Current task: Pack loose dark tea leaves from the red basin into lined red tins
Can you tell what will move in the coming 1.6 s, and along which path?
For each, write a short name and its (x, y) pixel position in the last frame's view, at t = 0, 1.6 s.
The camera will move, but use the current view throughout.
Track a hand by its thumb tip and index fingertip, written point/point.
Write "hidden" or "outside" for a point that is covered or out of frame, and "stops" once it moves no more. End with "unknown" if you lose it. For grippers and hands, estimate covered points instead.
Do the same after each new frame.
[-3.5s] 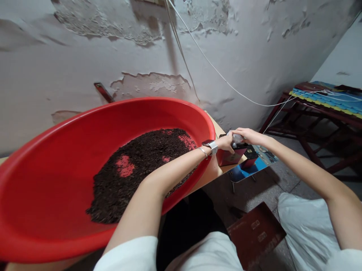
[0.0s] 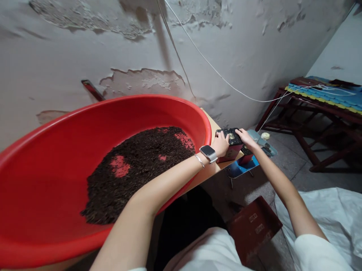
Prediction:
large red tea tin: (229, 149) (241, 179)
black rectangular tin lid: (231, 136) (245, 172)
left hand: (224, 149)/(228, 135) (222, 151)/(219, 142)
right hand: (235, 130)/(235, 133) (242, 180)/(258, 172)

